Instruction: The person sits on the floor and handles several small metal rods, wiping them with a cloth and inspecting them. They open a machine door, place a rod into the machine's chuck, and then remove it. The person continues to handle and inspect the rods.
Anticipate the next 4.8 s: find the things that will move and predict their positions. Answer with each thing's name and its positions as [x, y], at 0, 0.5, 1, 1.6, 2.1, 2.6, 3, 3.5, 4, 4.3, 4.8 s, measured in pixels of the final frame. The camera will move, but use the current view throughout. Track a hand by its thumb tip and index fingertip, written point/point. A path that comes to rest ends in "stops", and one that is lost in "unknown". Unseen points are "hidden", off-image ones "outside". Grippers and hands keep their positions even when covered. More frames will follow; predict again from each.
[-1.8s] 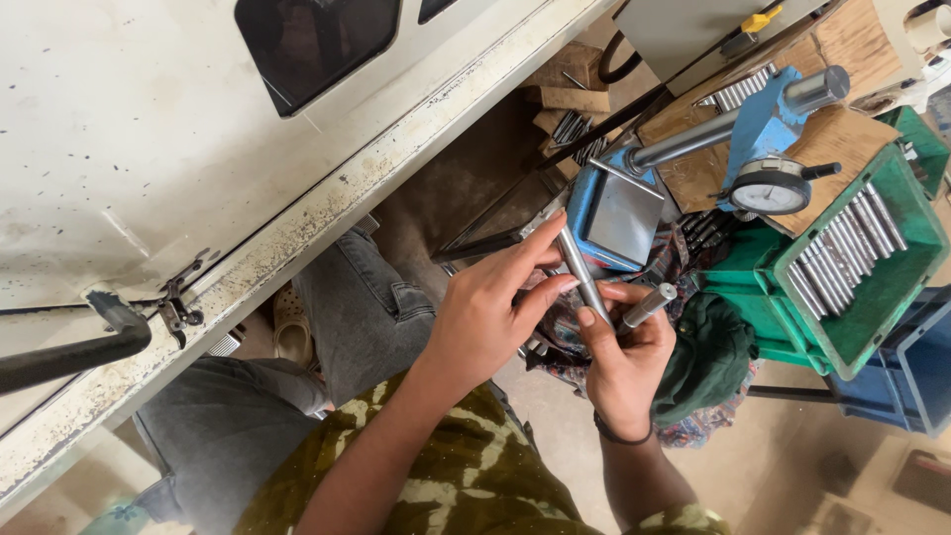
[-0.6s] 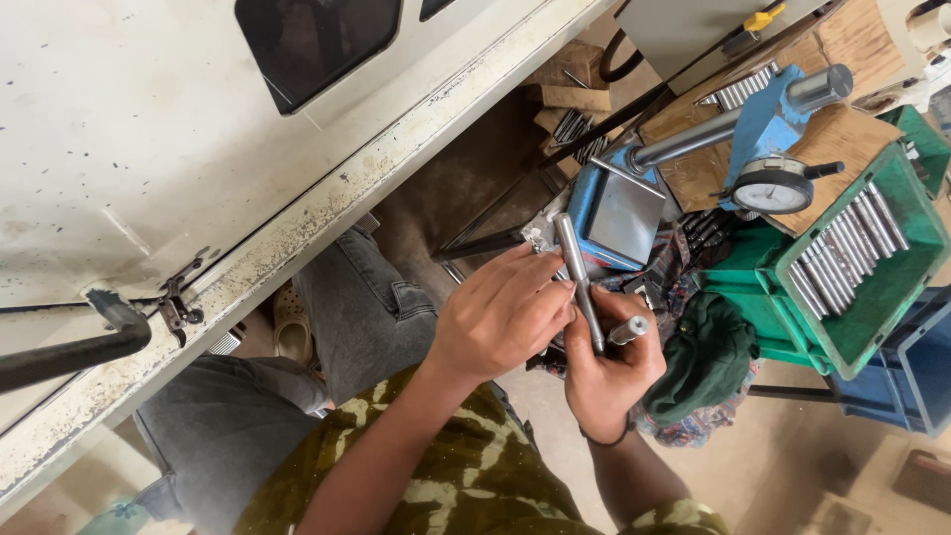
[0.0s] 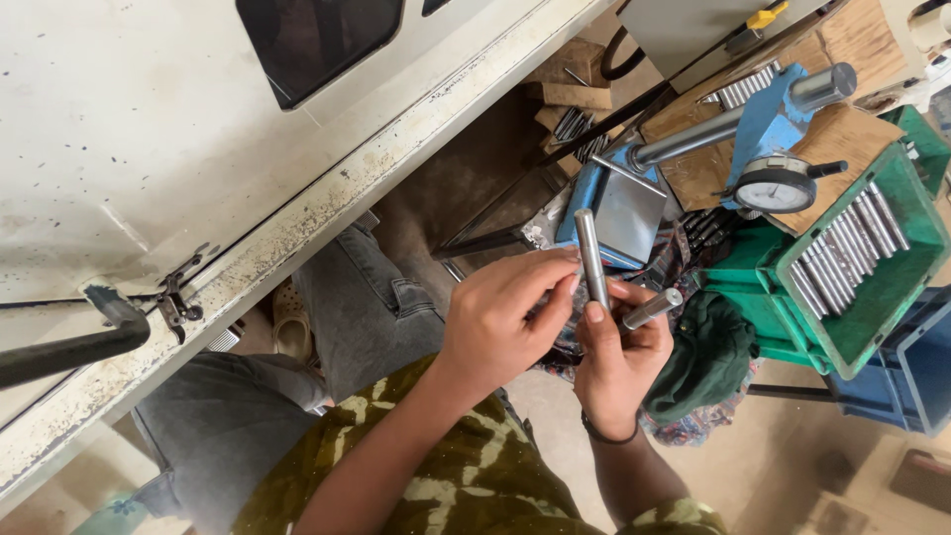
steel rod: [593, 270] [590, 274] [586, 273] [582, 269] [574, 269] [579, 276] [584, 276] [580, 269] [573, 271] [567, 274] [582, 268]
steel rod: [645, 312] [637, 320] [625, 326] [611, 328] [601, 337] [619, 331] [621, 333] [611, 333] [601, 331] [599, 331] [629, 312]
left hand: [569, 278]/[568, 264] [574, 282]/[572, 261] [561, 284]/[566, 253] [561, 280]/[563, 253] [567, 297]/[561, 268] [568, 287]/[560, 274] [565, 280]/[562, 264] [563, 281]/[562, 260] [561, 286]/[552, 271] [560, 286]/[550, 271] [548, 286]/[538, 283]
right hand: [594, 309]/[614, 290] [583, 302]/[610, 290] [578, 299]/[603, 289] [575, 297]/[600, 285] [571, 302]/[595, 290] [573, 303]/[597, 289] [576, 300]/[602, 290] [574, 295]/[599, 286] [570, 297]/[593, 287] [566, 303]/[589, 290] [587, 302]/[597, 284]

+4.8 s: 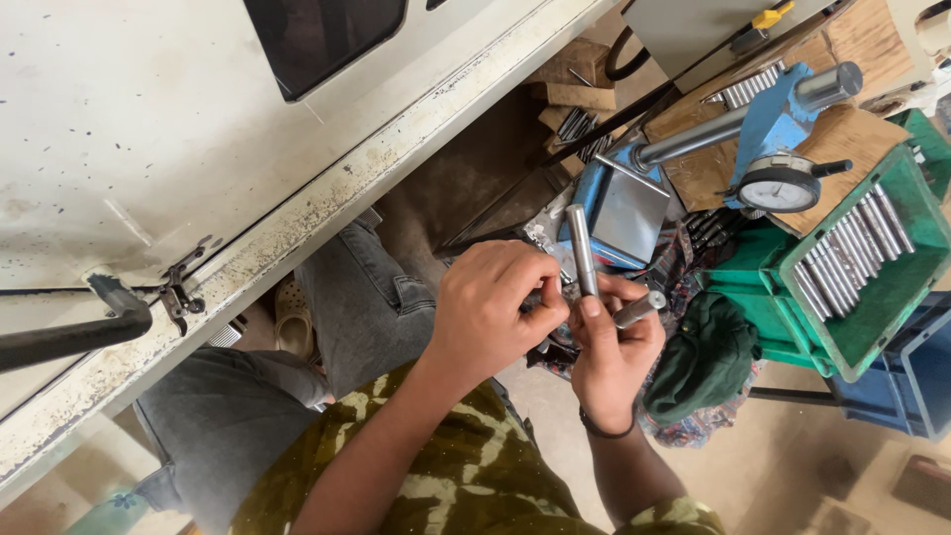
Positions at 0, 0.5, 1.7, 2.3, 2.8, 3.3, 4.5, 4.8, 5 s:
steel rod: [585, 267] [582, 276] [498, 242] [545, 278] [556, 288] [555, 287] [556, 290] [549, 287] [546, 285]
steel rod: [632, 312] [634, 299] [604, 268] [594, 268] [586, 265] [579, 265] stops
left hand: [551, 284]/[541, 281] [523, 243]/[518, 221] [528, 236]/[527, 231] [570, 277]/[564, 263] [570, 287]/[569, 268] [568, 289]/[555, 270] [569, 293]/[552, 273] [555, 287]/[546, 268] [556, 285]/[544, 269]
right hand: [590, 302]/[600, 283] [602, 299]/[593, 281] [590, 288]/[605, 241] [598, 290]/[603, 259] [584, 296]/[601, 264] [581, 295]/[597, 264] [574, 291]/[593, 258] [583, 290]/[596, 255] [588, 288]/[594, 256]

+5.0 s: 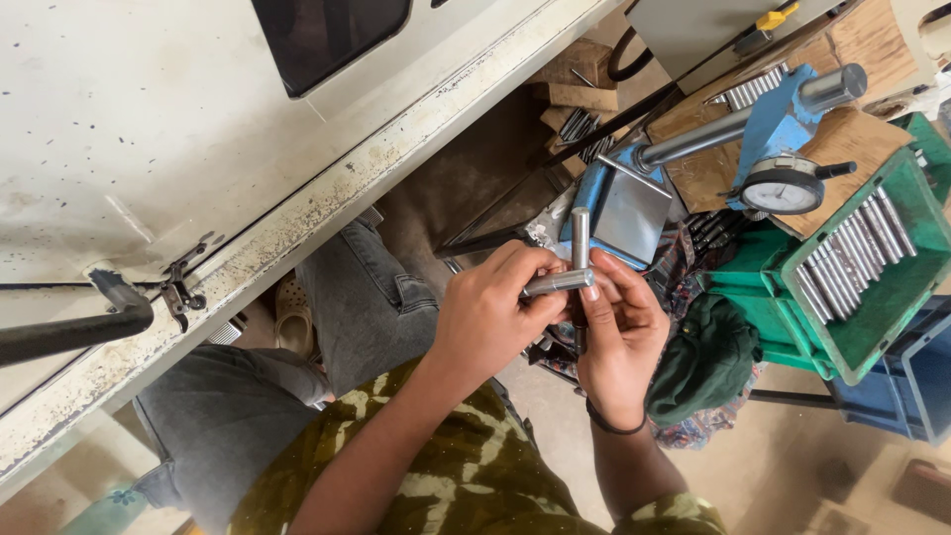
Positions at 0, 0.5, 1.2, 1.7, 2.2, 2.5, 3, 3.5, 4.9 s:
steel rod: [548, 284] [531, 272] [527, 270] [518, 266] [506, 257] [514, 267] [511, 263] [524, 268] [717, 177]
steel rod: [580, 262] [579, 274] [573, 272] [573, 273] [581, 270] [601, 278] [577, 294] [538, 261] [724, 184]
left hand: [559, 284]/[547, 268] [563, 278]/[558, 271] [562, 280]/[551, 275] [549, 270]/[552, 256] [529, 267]/[543, 273] [555, 273]/[567, 270] [523, 281]/[537, 291] [492, 208]/[544, 217] [409, 252]/[445, 261]
right hand: [591, 287]/[597, 255] [592, 290]/[587, 259] [581, 297]/[583, 267] [571, 299]/[599, 264] [585, 297]/[607, 262] [599, 303]/[619, 276] [586, 307]/[598, 276] [550, 266]/[562, 232] [711, 162]/[721, 153]

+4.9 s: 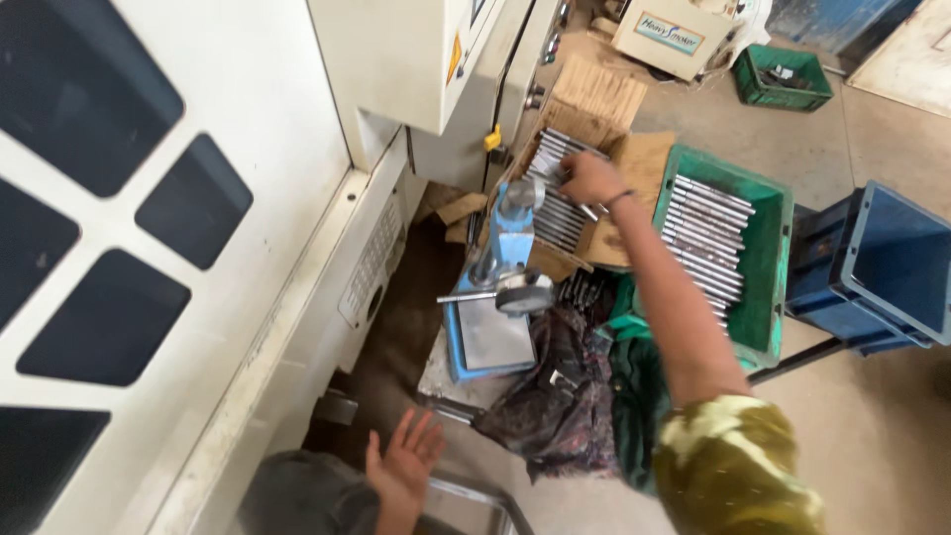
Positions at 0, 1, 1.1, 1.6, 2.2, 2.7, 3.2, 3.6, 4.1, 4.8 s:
steel rod: hidden hidden hidden hidden [665, 293] [472, 421] [442, 430] [434, 423] [444, 430] outside
steel rod: hidden hidden hidden hidden hidden hidden hidden [702, 255] [709, 197] outside
left hand: [371, 434]/[412, 412] [368, 420]/[409, 400] [369, 419]/[411, 399] [377, 411]/[419, 389] [400, 410]/[437, 387] [444, 402]/[473, 391] [424, 409]/[442, 413] [410, 401]/[430, 406] [424, 396]/[442, 423] outside
right hand: [561, 190]/[565, 176] [661, 178]/[651, 168] [699, 209]/[692, 202] [686, 273]/[694, 262] [655, 282]/[661, 283] [518, 382]/[509, 373] [703, 261]/[705, 237] [689, 264]/[701, 245] [690, 210]/[692, 211] outside

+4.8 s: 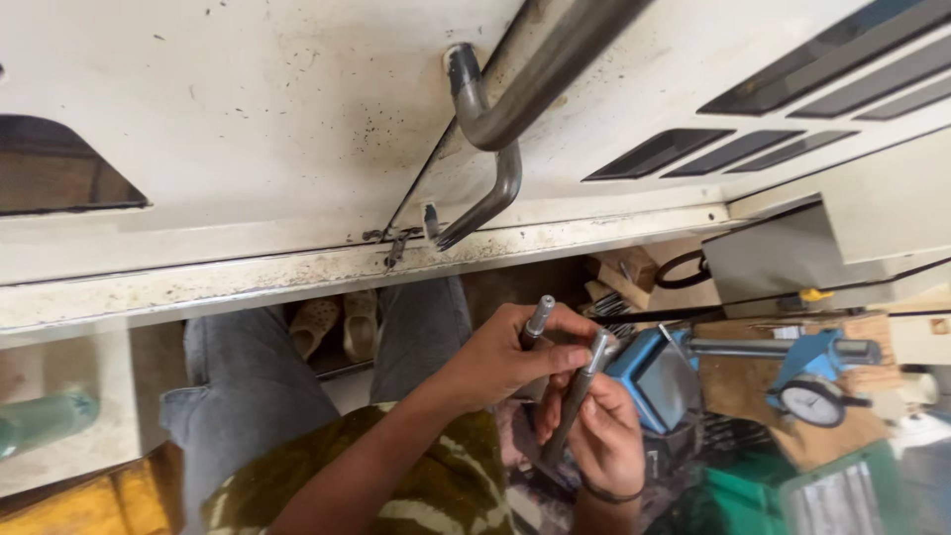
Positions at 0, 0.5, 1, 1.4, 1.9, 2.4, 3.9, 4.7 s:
steel rod: [529, 339] [526, 344] [546, 358] [543, 380] [553, 370] [557, 335] [550, 355] [544, 350]
steel rod: [574, 398] [575, 399] [601, 383] [606, 358] [611, 331] [574, 345] hidden [565, 343]
left hand: [580, 353]/[594, 345] [574, 359]/[595, 333] [595, 382]/[618, 363] [594, 411]/[606, 401] [569, 309]/[599, 286] [593, 329]/[575, 332] [599, 362]/[605, 359] [550, 295]/[569, 290]
right hand: [591, 399]/[558, 380] [594, 397]/[559, 384] [587, 395]/[574, 379] [587, 408]/[577, 380] [604, 355]/[618, 335] [561, 369]/[563, 351] [588, 363]/[596, 346] [556, 350]/[568, 327]

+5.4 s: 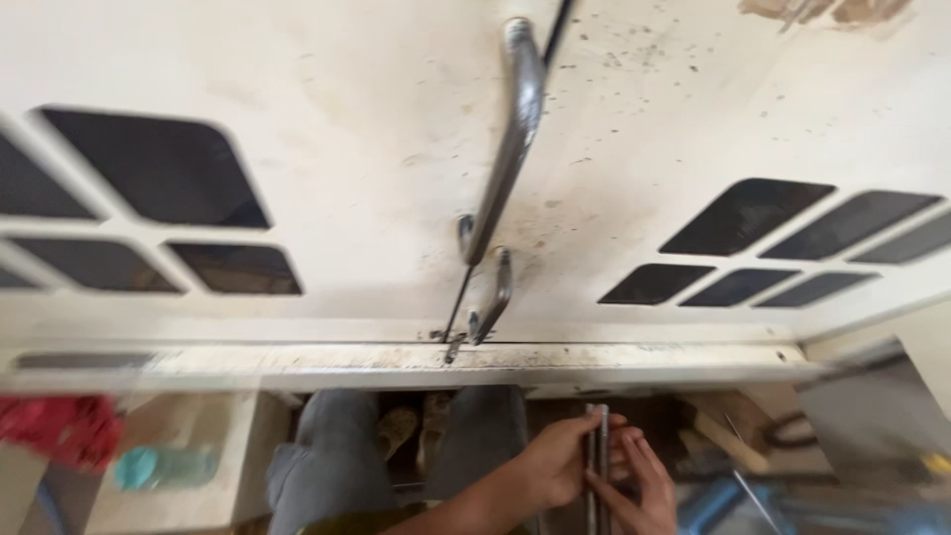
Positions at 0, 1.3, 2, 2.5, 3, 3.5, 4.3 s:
steel rod: [591, 465] [467, 380] [446, 423] [469, 410] [463, 406] [429, 403] [396, 389]
steel rod: [603, 465] [469, 373] [449, 400] [462, 379] [454, 374] [450, 383] [494, 380]
left hand: [593, 408]/[616, 424] [390, 392]/[399, 355] [436, 463]/[429, 408] [473, 455]/[466, 397] [462, 444]/[463, 394] [432, 422]/[433, 401] [444, 374]/[445, 363]
right hand: [601, 485]/[605, 455] [505, 378]/[491, 357] [480, 369]/[446, 371] [474, 351]/[440, 357] [471, 350]/[443, 352] [475, 363]/[440, 375] [532, 378]/[505, 366]

